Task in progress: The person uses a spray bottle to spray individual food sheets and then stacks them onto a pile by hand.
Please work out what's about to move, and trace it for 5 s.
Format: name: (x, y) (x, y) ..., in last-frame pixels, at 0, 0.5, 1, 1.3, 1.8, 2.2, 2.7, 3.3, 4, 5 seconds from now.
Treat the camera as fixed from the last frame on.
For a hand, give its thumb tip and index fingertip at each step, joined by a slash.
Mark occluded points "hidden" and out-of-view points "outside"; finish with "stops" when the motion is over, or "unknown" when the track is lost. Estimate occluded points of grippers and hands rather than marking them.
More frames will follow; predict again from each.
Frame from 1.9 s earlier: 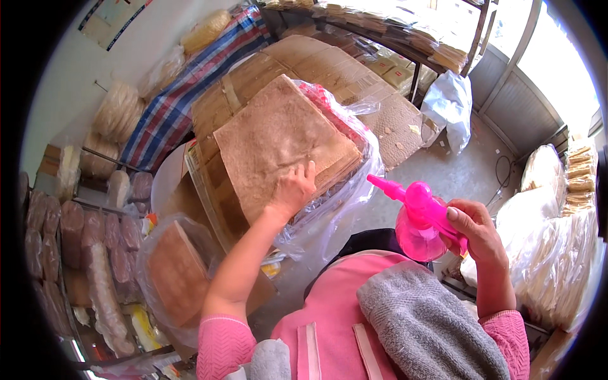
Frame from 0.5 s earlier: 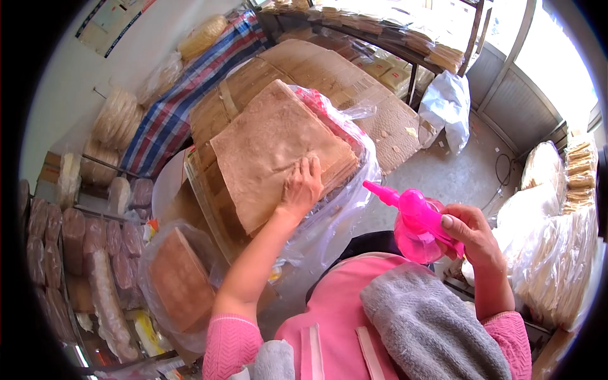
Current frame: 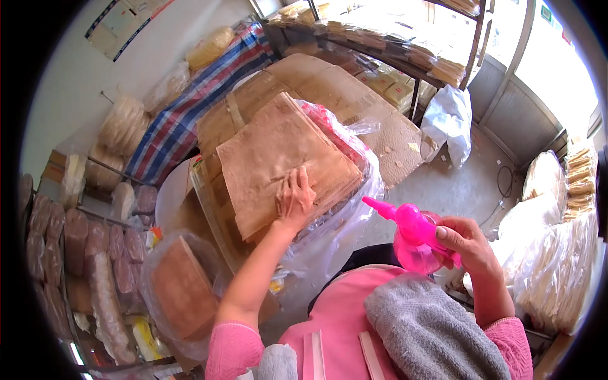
pink spray bottle: (418, 240) (415, 231) (364, 139) (345, 181) (273, 206) (262, 247) (233, 291) (319, 251) (299, 213) (305, 210)
tan food sheet: (275, 161) (235, 121) (175, 157) (150, 176) (131, 203) (129, 235) (140, 267) (188, 292) (185, 287) (178, 291)
left hand: (305, 184)/(303, 168) (223, 156)/(221, 157) (124, 215)/(123, 204) (101, 244)/(103, 230) (96, 268)/(96, 253) (102, 285)/(100, 271) (129, 311)/(130, 306) (193, 322)/(194, 334) (183, 320)/(183, 334) (253, 242)/(257, 246)
right hand: (440, 228)/(432, 240) (442, 203)/(434, 223) (468, 83)/(438, 113) (394, 136)/(386, 165) (354, 151)/(340, 164) (287, 184)/(291, 206) (215, 238)/(231, 254) (347, 200)/(345, 222) (272, 162)/(294, 174) (290, 152)/(314, 171)

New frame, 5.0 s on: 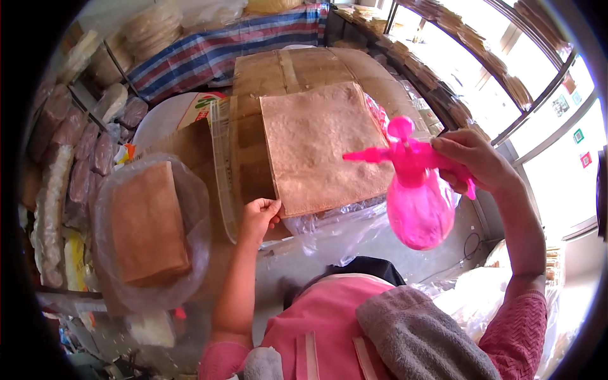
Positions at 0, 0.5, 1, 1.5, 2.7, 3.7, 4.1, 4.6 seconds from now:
pink spray bottle: (416, 190) (450, 195) (448, 188) (467, 246) (461, 250) (471, 157) (440, 222) (422, 197)
tan food sheet: (323, 147) (323, 147) (323, 147) (323, 147) (338, 142) hidden hidden hidden
pale tan food sheet: hidden hidden hidden hidden hidden (264, 62) (315, 165) (309, 169)
left hand: (280, 201)/(279, 207) (254, 219)/(252, 217) (341, 214)/(331, 197) (345, 195)/(345, 174) (347, 182)/(350, 169) (165, 105)/(170, 109) (259, 186)/(261, 190) (252, 200)/(243, 198)
right hand: (440, 139)/(439, 163) (460, 143)/(461, 171) (493, 144)/(477, 167) (506, 229)/(488, 239) (484, 246)/(469, 254) (539, 149)/(519, 158) (455, 185)/(454, 202) (444, 149)/(441, 174)

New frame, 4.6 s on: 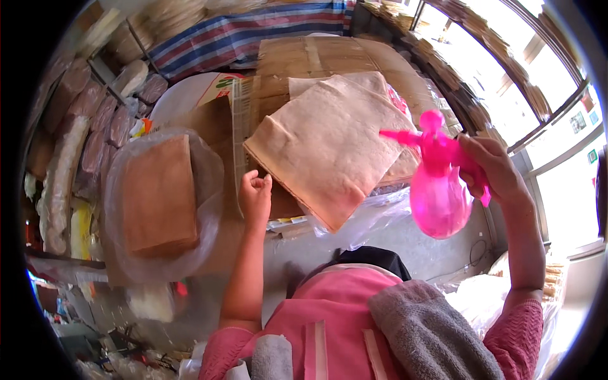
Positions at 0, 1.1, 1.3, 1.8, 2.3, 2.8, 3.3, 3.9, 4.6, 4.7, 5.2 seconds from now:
pink spray bottle: (439, 182) (454, 208) (444, 167) (472, 189) (451, 203) (431, 225) (425, 142) (452, 205) (405, 205) (412, 209) (417, 209)
tan food sheet: hidden (341, 192) (341, 192) (341, 192) (341, 192) (341, 192) (306, 137) (337, 135) (161, 137) (148, 151) (155, 199)
pale tan food sheet: (328, 150) (332, 145) (337, 144) (275, 88) (154, 199) (172, 182) (155, 199) (155, 199) (155, 199) (155, 199) hidden
left hand: (269, 175)/(259, 173) (257, 133)/(257, 130) (286, 144)/(278, 132) (206, 113)/(201, 101) (139, 229)/(141, 228) (142, 237)/(137, 247) (270, 173)/(270, 170) (284, 156)/(278, 145) (175, 175)/(168, 165) (153, 194)/(148, 188) (150, 234)/(146, 237)
right hand: (463, 136)/(459, 162) (471, 168)/(473, 188) (482, 127)/(471, 149) (525, 139)/(511, 154) (514, 160)/(502, 170) (469, 156)/(458, 186) (464, 85)/(457, 112) (469, 159)/(468, 184) (464, 135)/(451, 158) (483, 146)/(466, 166) (490, 158)/(473, 180)

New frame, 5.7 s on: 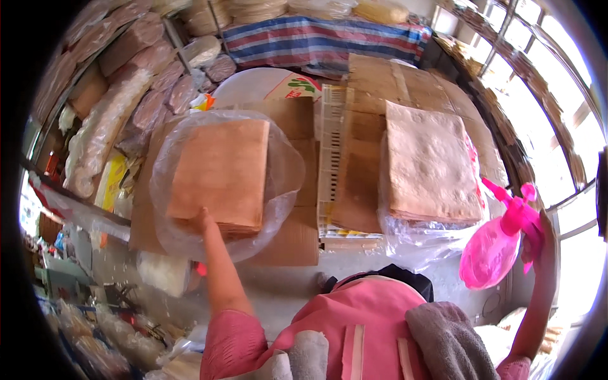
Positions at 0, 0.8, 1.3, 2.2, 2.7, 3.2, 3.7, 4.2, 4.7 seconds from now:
pink spray bottle: (497, 242) (521, 191) (515, 229) (501, 191) (499, 208) (500, 242) (505, 204) (528, 233) (504, 214)
tan food sheet: (221, 173) (244, 171) (244, 171) (244, 171) (244, 171) hidden hidden hidden hidden
pale tan food sheet: (430, 163) (430, 163) (432, 168) (401, 174) (288, 160) (220, 175) (228, 173) stops
left hand: (199, 207)/(180, 217) (389, 194)/(378, 189) (396, 199)/(390, 193) (379, 199)/(365, 186) (251, 195)/(246, 187) (194, 209)/(188, 208) (228, 212)/(207, 208) (260, 231)/(245, 222) (278, 230)/(264, 220)
right hand: (546, 212)/(532, 225) (549, 155)/(541, 173) (529, 197)/(527, 217) (524, 156)/(517, 175) (535, 158)/(523, 169) (550, 198)/(536, 220) (527, 164)/(523, 183) (549, 193)/(544, 213) (529, 181)/(521, 197)

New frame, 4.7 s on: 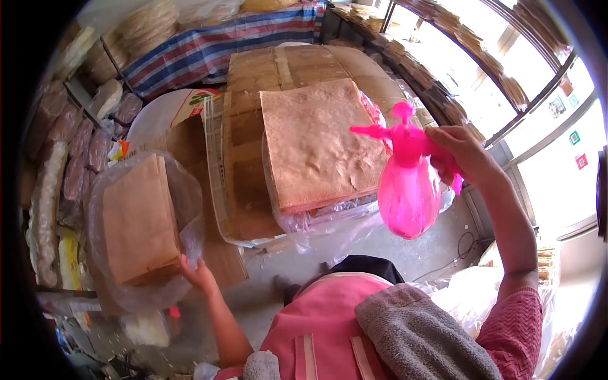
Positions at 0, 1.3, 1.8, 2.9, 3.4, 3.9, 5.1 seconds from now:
pink spray bottle: (409, 178) (461, 233) (452, 248) (410, 262) (399, 271) (418, 207) (409, 163)
tan food sheet: (321, 142) (321, 142) (326, 138) (135, 208) (140, 218) (141, 217) (137, 224)
left hand: (197, 260)/(182, 255) (347, 201)/(340, 164) (337, 186)/(340, 167) (129, 243)/(132, 245) (135, 264)/(135, 275) (131, 263)/(126, 275) (286, 192)/(273, 183)
right hand: (433, 127)/(429, 150) (492, 208)/(478, 224) (484, 241)/(469, 251) (454, 249)/(447, 246) (452, 249)/(439, 260) (442, 160)/(438, 184) (428, 110)/(427, 135)

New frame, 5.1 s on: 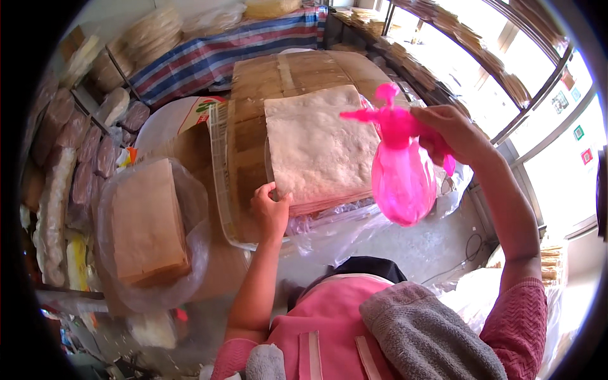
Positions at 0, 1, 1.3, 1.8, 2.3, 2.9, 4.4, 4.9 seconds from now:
pink spray bottle: (402, 161) (373, 146) (393, 186) (390, 211) (393, 225) (398, 209) (416, 164) (453, 239)
pale tan food sheet: (320, 145) (262, 178) (201, 178) (151, 225) (144, 223) stops
left hand: (287, 195)/(274, 187) (238, 212)/(227, 205) (172, 220)/(161, 218) (141, 263)/(139, 272) (171, 198)/(166, 186) (182, 197)/(174, 182) (240, 244)/(229, 233) (344, 202)/(336, 167)
right hand: (418, 108)/(419, 133) (381, 81)/(382, 105) (418, 106)/(414, 134) (428, 145)/(421, 167) (448, 173)/(436, 194) (414, 153)/(419, 183) (442, 110)/(434, 132) (489, 212)/(475, 228)

